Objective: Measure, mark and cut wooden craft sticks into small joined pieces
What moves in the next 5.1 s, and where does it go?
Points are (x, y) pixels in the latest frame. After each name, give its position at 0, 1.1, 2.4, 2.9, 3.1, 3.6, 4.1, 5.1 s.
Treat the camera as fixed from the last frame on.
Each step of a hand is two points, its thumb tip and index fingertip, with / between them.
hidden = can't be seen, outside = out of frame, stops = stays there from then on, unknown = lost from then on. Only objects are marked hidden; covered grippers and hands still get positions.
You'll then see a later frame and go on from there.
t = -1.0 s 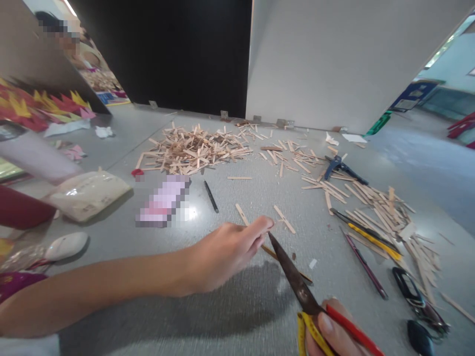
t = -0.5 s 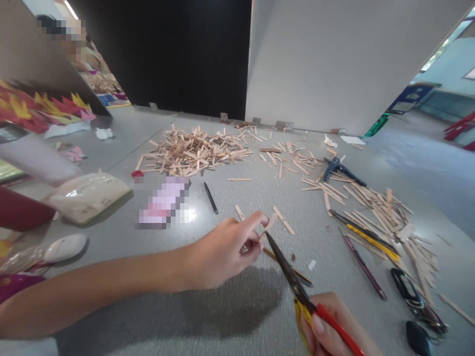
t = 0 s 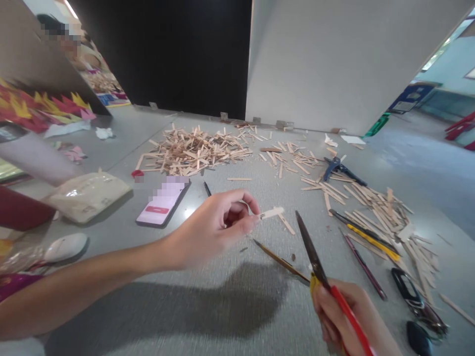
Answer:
red and yellow handled scissors: (321, 274) (318, 241) stops
notched wooden craft stick: (267, 215) (266, 252) (265, 230) (271, 228) (274, 233) (274, 235) (273, 236) (270, 230)
slim pointed metal file: (284, 263) (289, 269) hidden (297, 258) (295, 257) (295, 262) (295, 266) (289, 262)
left hand: (261, 217)/(258, 222) (269, 230)/(267, 229) (282, 242)/(268, 250) (265, 237)/(254, 253) (264, 241)/(258, 257) (259, 245)/(257, 255) (265, 240)/(253, 255) (280, 241)/(271, 266)
right hand: (308, 282)/(320, 321) (304, 278)/(286, 259) unknown

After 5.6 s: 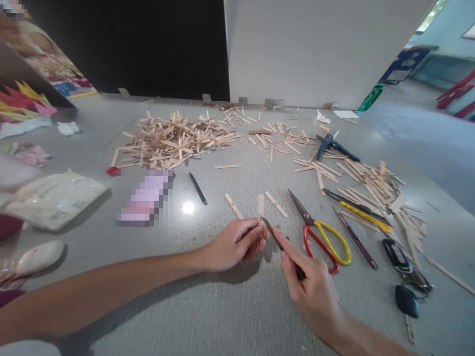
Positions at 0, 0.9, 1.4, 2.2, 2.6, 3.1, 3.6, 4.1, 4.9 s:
slim pointed metal file: (282, 247) (282, 250) (283, 250) (284, 248) (283, 248) (283, 249) (284, 249) (287, 247) (291, 243)
left hand: (274, 225)/(261, 248) (268, 222)/(259, 250) (265, 221)/(262, 244) (264, 230)/(257, 245) (269, 223)/(266, 248) (271, 222)/(265, 247) (272, 221)/(266, 239) (272, 224)/(267, 239) (264, 221)/(261, 236)
right hand: (283, 253)/(268, 231) (282, 254)/(265, 231) (285, 254)/(269, 230) (290, 262)/(271, 232) (289, 258)/(272, 231) (289, 258)/(271, 233) (289, 252)/(269, 232) (292, 253)/(272, 230) (296, 252)/(276, 228)

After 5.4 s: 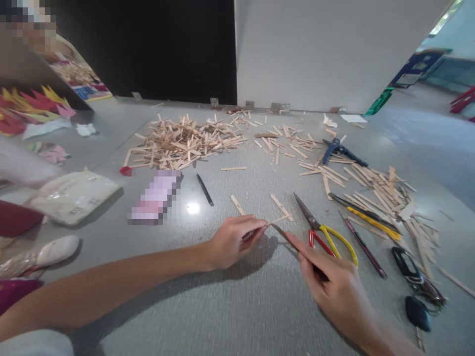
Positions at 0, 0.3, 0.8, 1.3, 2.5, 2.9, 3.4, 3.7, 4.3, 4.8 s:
notched wooden craft stick: (272, 222) (272, 223) (272, 222) (273, 221) (273, 228) (275, 232) (274, 231) (273, 228) (272, 225) (271, 223)
slim pointed metal file: (298, 250) (299, 250) (295, 255) (290, 258) (299, 253) (301, 252) (299, 254) (301, 251) (295, 252) (295, 251)
left hand: (266, 229)/(268, 239) (269, 225)/(267, 241) (274, 229)/(272, 241) (279, 229)/(278, 246) (272, 230)/(272, 242) (268, 233)/(272, 239) (264, 230)/(267, 238) (268, 229)/(267, 241) (279, 229)/(267, 238) (274, 229)/(270, 238)
right hand: (303, 254)/(281, 235) (305, 254)/(284, 236) (300, 261)/(283, 234) (293, 266)/(281, 237) (301, 253)/(281, 239) (304, 252)/(282, 237) (300, 253)/(279, 239) (296, 248)/(278, 240) (299, 247)/(275, 235) (295, 252)/(277, 232)

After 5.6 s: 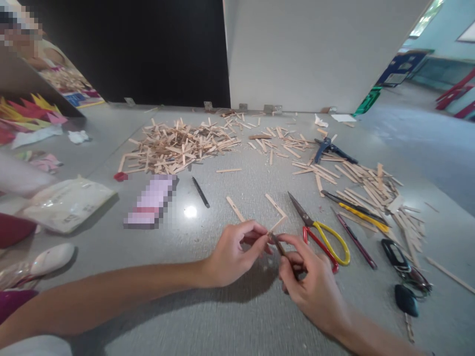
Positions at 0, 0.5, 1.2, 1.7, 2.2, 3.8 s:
notched wooden craft stick: (271, 230) (277, 237) (275, 238) (276, 233) (282, 246) (253, 223)
slim pointed metal file: (285, 257) (289, 258) (291, 258) (302, 250) (305, 254) (297, 254)
left hand: (272, 237)/(272, 242) (288, 246)/(280, 253) (286, 244)/(275, 255) (283, 241)/(272, 249) (281, 246)/(274, 257) (241, 191)/(249, 195)
right hand: (281, 255)/(270, 245) (280, 254)/(278, 262) (284, 251)/(279, 261) (294, 245)/(291, 252) (288, 243)/(293, 252) (326, 238)/(325, 232)

